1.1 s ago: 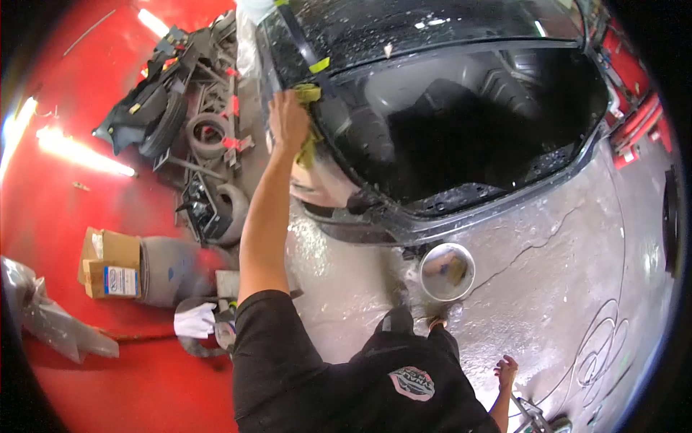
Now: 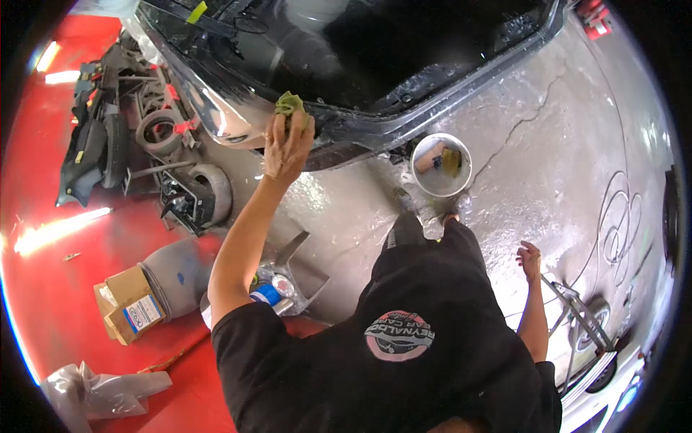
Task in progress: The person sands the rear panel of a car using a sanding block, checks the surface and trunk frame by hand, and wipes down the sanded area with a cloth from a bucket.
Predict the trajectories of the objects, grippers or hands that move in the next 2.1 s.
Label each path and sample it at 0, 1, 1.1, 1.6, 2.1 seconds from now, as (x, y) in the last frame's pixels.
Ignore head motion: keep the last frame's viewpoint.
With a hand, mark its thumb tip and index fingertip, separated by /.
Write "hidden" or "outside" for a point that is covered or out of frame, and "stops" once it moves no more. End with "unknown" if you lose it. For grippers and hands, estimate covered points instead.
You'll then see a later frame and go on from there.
yellow-green cloth: (289, 107) (314, 135) (300, 135) (334, 134) (452, 166)
left hand: (303, 136)/(312, 118) (311, 152)/(314, 143) (299, 153)/(301, 144) (352, 156)/(356, 146) (441, 146)/(448, 104)
right hand: (520, 249)/(520, 241) (517, 241)/(518, 232) (519, 239)/(521, 230) (473, 199)/(470, 188) (460, 150)/(455, 138)

